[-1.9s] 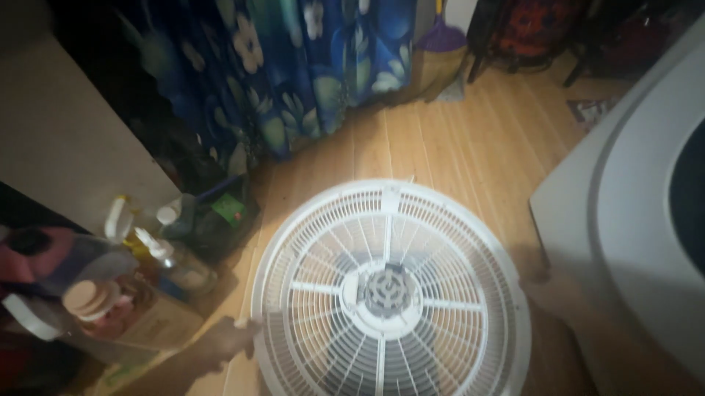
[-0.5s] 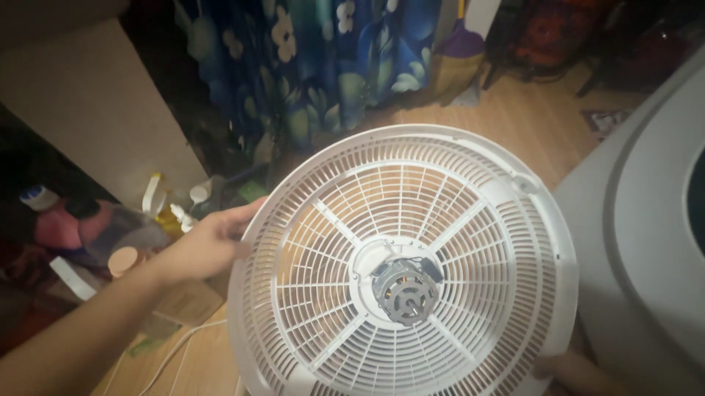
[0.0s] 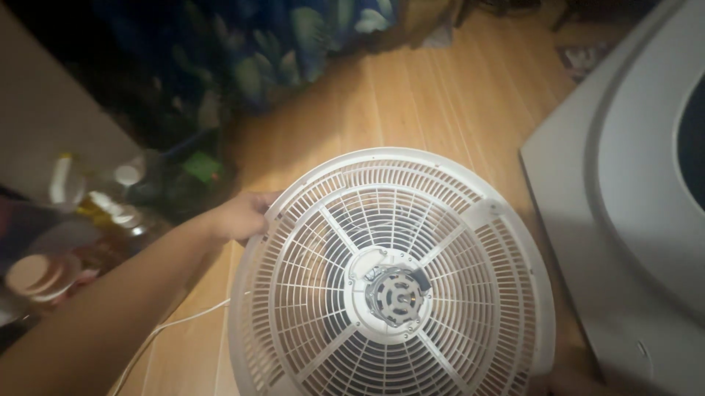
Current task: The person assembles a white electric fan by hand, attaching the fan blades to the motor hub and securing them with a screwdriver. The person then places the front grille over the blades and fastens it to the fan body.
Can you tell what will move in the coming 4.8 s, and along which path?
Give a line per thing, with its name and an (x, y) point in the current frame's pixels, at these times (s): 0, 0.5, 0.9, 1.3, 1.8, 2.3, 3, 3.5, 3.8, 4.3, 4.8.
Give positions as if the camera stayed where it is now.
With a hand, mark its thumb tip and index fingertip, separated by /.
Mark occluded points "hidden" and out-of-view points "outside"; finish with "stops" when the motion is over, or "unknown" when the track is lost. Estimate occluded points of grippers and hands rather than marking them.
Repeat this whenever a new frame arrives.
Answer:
white fan grille with motor: (392, 295) (377, 303) (382, 290) (393, 285) (392, 287) (392, 284) (396, 297) (382, 286) stops
small black screwdriver: hidden hidden hidden hidden hidden hidden hidden (487, 244) (471, 231) (495, 208) (491, 217)
left hand: (284, 231)/(303, 206) (298, 222)/(310, 198) (282, 218)/(302, 186) (240, 270)/(217, 236) (224, 334)/(228, 337) (241, 317)/(247, 320) (250, 307)/(249, 313) (235, 268)/(226, 263) (221, 262)/(224, 255) (210, 258)/(228, 246) (234, 242)/(259, 199)
right hand: (539, 361)/(526, 343) (545, 337)/(534, 328) (511, 289)/(506, 289) (430, 267)/(416, 250) (413, 255)/(409, 254) (420, 255)/(411, 249) (453, 252)/(449, 247) (458, 232)/(452, 230) (438, 220)/(430, 216) (476, 197)/(457, 179) (466, 195)/(454, 189)

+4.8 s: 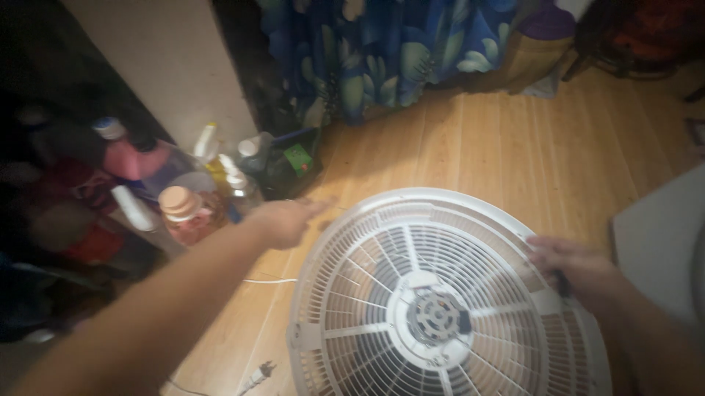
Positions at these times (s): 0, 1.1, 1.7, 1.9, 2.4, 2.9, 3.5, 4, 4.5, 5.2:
small black screwdriver: (562, 285) hidden hidden hidden hidden hidden hidden (498, 285) (509, 299) (483, 280)
left hand: (304, 229)/(336, 196) (291, 218)/(324, 198) (295, 216)/(324, 192) (291, 225)/(328, 204) (300, 214)/(332, 195) (292, 213)/(327, 194) (289, 222)/(324, 204) (289, 228)/(322, 208) (306, 246)/(323, 234) (427, 236)/(429, 229)
right hand: (540, 254)/(526, 243) (581, 278)/(572, 277) (574, 318)/(560, 312) (576, 315)/(567, 313) (557, 395)/(564, 388) (524, 373)/(499, 382) (481, 335)/(454, 336) (491, 271)/(475, 240) (508, 284)/(511, 272) (469, 273)/(467, 269)

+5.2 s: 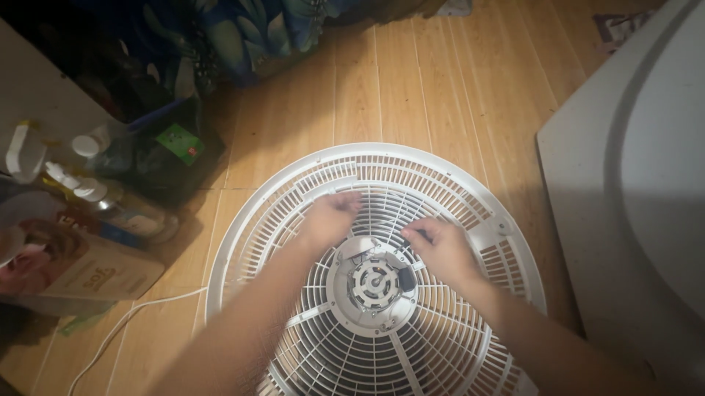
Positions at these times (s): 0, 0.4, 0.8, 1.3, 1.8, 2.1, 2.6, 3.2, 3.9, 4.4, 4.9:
small black screwdriver: (423, 236) (419, 233) (424, 232) (403, 245) (409, 243) (403, 242) (420, 242) (409, 235) (421, 240) (413, 233) (414, 232)
left hand: (357, 208)/(360, 199) (370, 208)/(375, 200) (375, 204)/(378, 196) (395, 251)/(415, 236) (400, 247)/(405, 247) (399, 242)/(406, 237) (404, 243)/(411, 237) (398, 242)/(417, 236) (408, 245)/(413, 236) (404, 236)/(412, 232) (401, 235)/(411, 231)
right hand: (407, 234)/(407, 229) (408, 229)/(410, 227) (411, 228)/(413, 226) (417, 258)/(416, 249) (418, 251)/(425, 253) (423, 251)/(426, 251) (411, 243)/(423, 253) (428, 248)/(424, 239) (430, 240)/(434, 250) (433, 244)/(436, 243) (423, 245)/(427, 248)

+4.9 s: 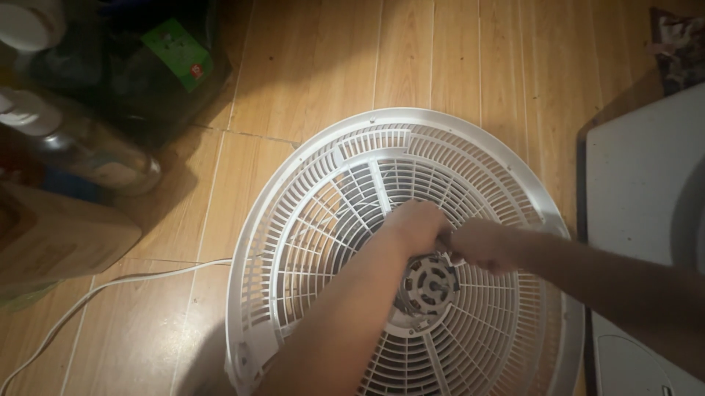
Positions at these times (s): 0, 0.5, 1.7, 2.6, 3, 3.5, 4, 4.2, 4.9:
small black screwdriver: (446, 242) (450, 243) (445, 248) (449, 226) (453, 222) (457, 240) (445, 238) (459, 241) (448, 234)
left hand: (436, 247)/(446, 243) (436, 230)/(457, 227) (436, 223)/(454, 221) (439, 236)/(456, 223) (443, 241)/(447, 222) (433, 245)/(450, 233) (446, 247)/(444, 238) stops
right hand: (453, 256)/(455, 259) (470, 261)/(473, 258) (459, 271)/(460, 265) (470, 254)/(467, 246) (448, 230)/(464, 236) (472, 258)/(473, 257) (460, 257)/(447, 242) (448, 235)/(459, 255) (464, 248)/(462, 244)

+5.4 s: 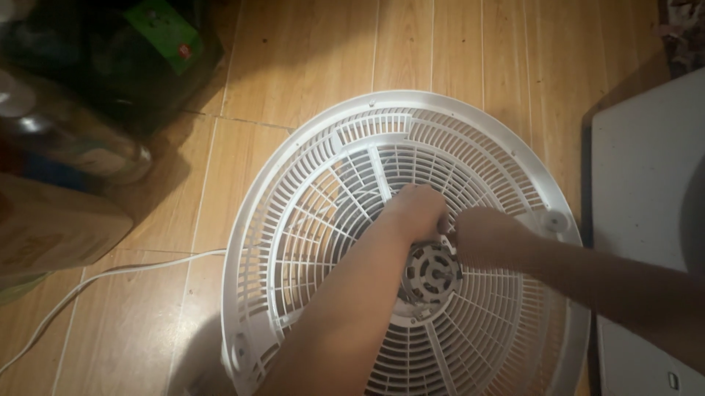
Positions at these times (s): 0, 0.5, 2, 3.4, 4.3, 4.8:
small black screwdriver: (451, 232) (442, 229) (442, 224) (439, 219) (449, 231) (436, 226)
left hand: (436, 241)/(441, 233) (441, 242)/(437, 233) (424, 240)/(441, 229) (431, 214)/(444, 218) (434, 241)/(434, 229) (428, 237)/(438, 228)
right hand: (460, 252)/(465, 250) (462, 246)/(455, 237) (466, 236)/(462, 235) (462, 245)/(460, 238) (465, 240)/(470, 242) (448, 236)/(438, 225)

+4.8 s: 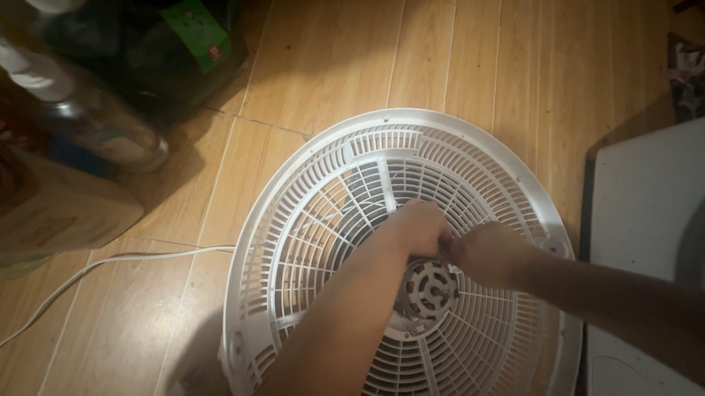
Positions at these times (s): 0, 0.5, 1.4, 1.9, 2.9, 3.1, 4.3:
small black screwdriver: (446, 245) (474, 249) (474, 245) (455, 239) (454, 247) stops
left hand: (437, 256)/(448, 247) (455, 257)/(451, 248) (455, 257)/(456, 246) (450, 256)/(451, 248) (442, 259)/(457, 250) (442, 252)/(452, 250) (446, 253)/(465, 242)
right hand: (458, 257)/(448, 245) (694, 247)/(608, 194) (506, 235)/(485, 260) (463, 244)/(463, 247) (468, 270)/(467, 258) (467, 265)/(465, 261) (464, 266)/(464, 264)

